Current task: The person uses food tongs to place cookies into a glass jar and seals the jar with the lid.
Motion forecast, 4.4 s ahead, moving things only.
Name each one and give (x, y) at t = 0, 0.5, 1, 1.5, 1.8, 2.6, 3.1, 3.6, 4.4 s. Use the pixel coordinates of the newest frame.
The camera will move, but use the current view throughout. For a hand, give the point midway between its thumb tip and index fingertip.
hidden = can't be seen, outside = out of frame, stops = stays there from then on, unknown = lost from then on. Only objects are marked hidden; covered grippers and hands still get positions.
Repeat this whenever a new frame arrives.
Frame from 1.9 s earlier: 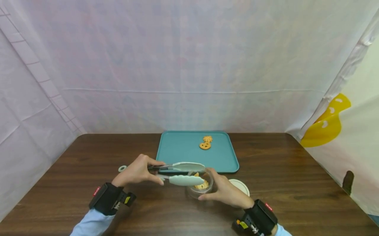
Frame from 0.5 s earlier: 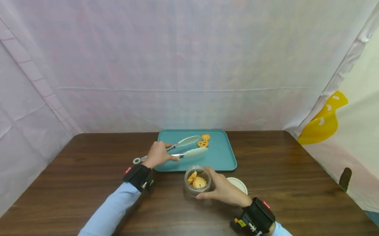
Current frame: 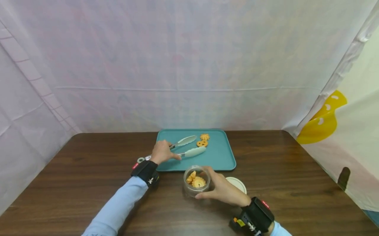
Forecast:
metal tongs with mint green tips: (176, 151) (178, 150) (179, 149) (179, 150) (178, 150) (172, 152) (166, 155) (160, 156) (159, 165)
pretzel-shaped cookie: (202, 143) (202, 143) (202, 143) (203, 142) (202, 142) (199, 144) (198, 145) (196, 149) (198, 162)
left hand: (176, 157) (178, 156) (178, 155) (179, 154) (178, 154) (172, 152) (166, 154) (161, 157) (158, 165)

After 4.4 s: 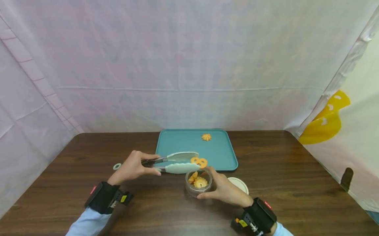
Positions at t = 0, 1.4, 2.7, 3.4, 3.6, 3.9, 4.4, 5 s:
metal tongs with mint green tips: (160, 165) (159, 173) (159, 173) (160, 166) (163, 159) (169, 156) (173, 150) (177, 149)
pretzel-shaped cookie: (199, 162) (199, 178) (200, 181) stops
left hand: (160, 165) (159, 174) (159, 174) (162, 166) (164, 160) (169, 157) (175, 151) (178, 152)

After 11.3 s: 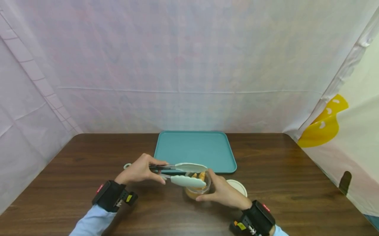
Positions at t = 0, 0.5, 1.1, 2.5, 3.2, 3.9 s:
metal tongs with mint green tips: (166, 172) (166, 173) (162, 170) (95, 173) (99, 176) (102, 177)
left hand: (166, 173) (166, 173) (162, 170) (99, 170) (103, 182) (108, 174)

